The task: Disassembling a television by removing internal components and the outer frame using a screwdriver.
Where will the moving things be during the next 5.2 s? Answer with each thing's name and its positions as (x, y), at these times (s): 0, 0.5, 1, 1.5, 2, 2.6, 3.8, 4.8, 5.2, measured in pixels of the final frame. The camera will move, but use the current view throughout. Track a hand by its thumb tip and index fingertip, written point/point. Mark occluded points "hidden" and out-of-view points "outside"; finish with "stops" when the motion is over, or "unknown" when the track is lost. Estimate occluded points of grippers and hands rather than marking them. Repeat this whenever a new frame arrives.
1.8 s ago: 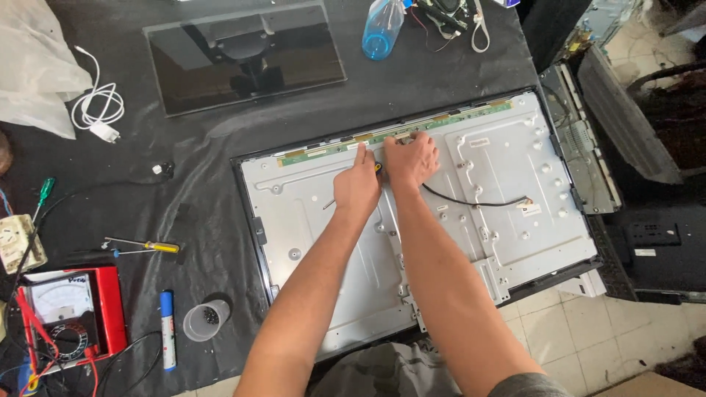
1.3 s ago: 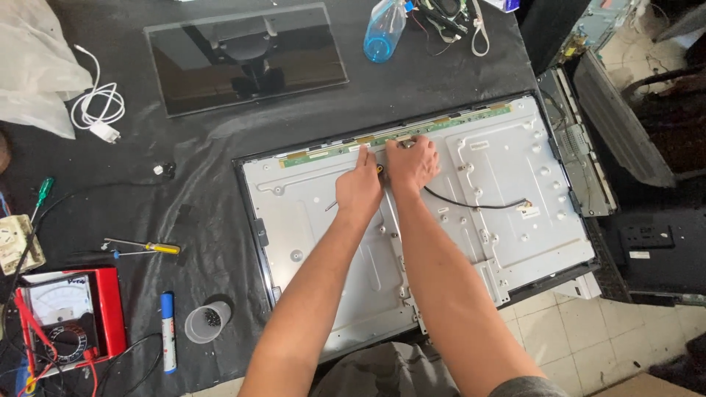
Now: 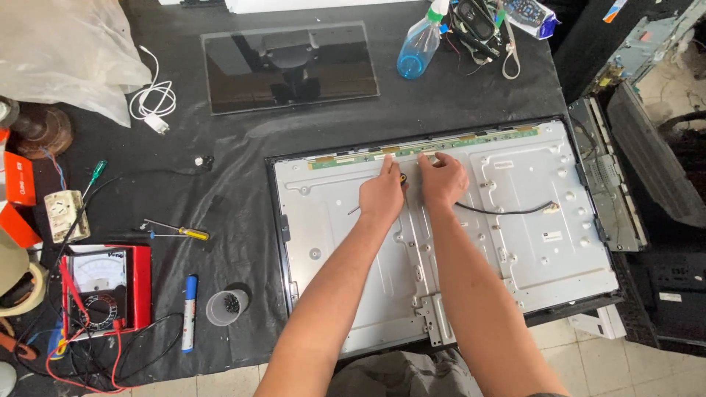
blue and yellow screwdriver: (400, 179) (402, 176) (400, 173) (397, 178) (396, 179) (389, 173) (272, 145) (295, 138) (307, 144)
black cable with white connectors: (496, 213) (502, 216) (517, 216) (549, 175) hidden hidden hidden hidden hidden
left hand: (405, 185)/(393, 166) (407, 182)/(394, 163) (410, 179)/(395, 159) (406, 180)/(393, 162) (403, 179)/(392, 164) (398, 173)/(382, 158) (287, 144)/(252, 132) (302, 146)/(292, 122) (322, 148)/(299, 150)
right hand: (420, 159)/(435, 156) (419, 165)/(437, 159) (432, 177)/(439, 191) (524, 143)/(513, 151) unknown

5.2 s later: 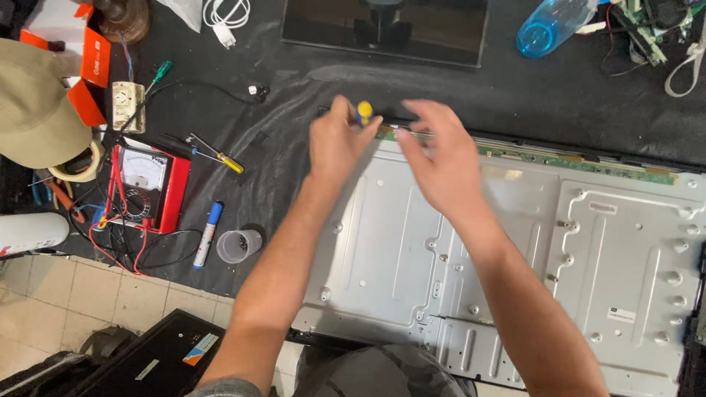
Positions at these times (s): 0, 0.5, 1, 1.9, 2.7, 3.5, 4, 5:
blue and yellow screwdriver: (364, 114) hidden hidden (337, 97) (483, 126) (497, 137) (505, 143) hidden
left hand: (380, 124)/(353, 118) (354, 131)/(345, 115) (360, 125)/(354, 125) (353, 126)/(350, 134) (499, 139)/(489, 134) (491, 146)/(482, 141) (494, 149)/(485, 146) (500, 146)/(488, 155)
right hand: (404, 132)/(406, 109) (347, 122)/(325, 112) (341, 104)/(329, 104) (335, 99)/(332, 74) (548, 192)/(540, 184) (561, 101)/(536, 108) (537, 89)/(524, 113) (525, 110)/(507, 126)

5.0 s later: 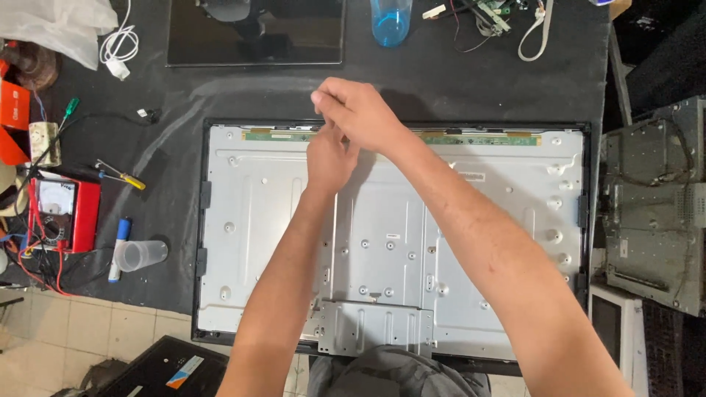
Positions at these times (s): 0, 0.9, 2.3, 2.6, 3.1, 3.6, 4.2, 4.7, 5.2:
blue and yellow screwdriver: hidden (393, 116) (575, 129) (562, 128) (567, 121) (565, 121) (450, 194) (307, 227) (321, 237)
left hand: (356, 133)/(349, 143) (430, 145)/(421, 135) (548, 139)/(545, 136) (545, 141)/(535, 141) (565, 141)/(535, 137) (553, 134)/(534, 136) (495, 201)/(488, 195) (327, 216)/(334, 218) (341, 227)/(347, 234)
right hand: (321, 95)/(316, 112) (441, 165)/(435, 165) (584, 107)/(614, 144) (584, 123)/(599, 134) (573, 115)/(575, 110) (574, 115)/(574, 114) (507, 188)/(501, 211) (555, 154)/(562, 154) (549, 152)/(548, 148)

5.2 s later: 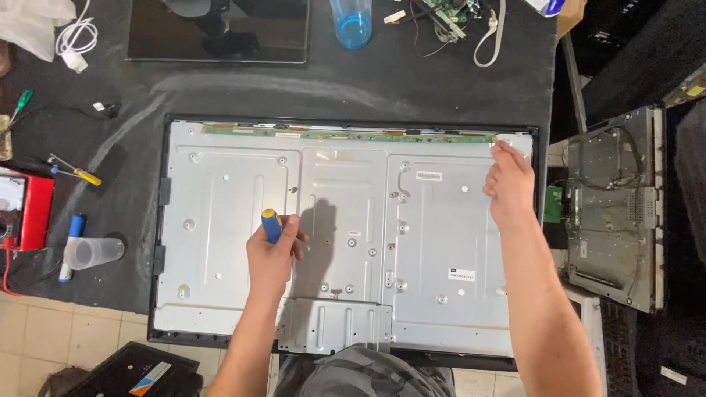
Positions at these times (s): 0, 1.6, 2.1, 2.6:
right hand: (494, 148)/(495, 145) outside outside outside

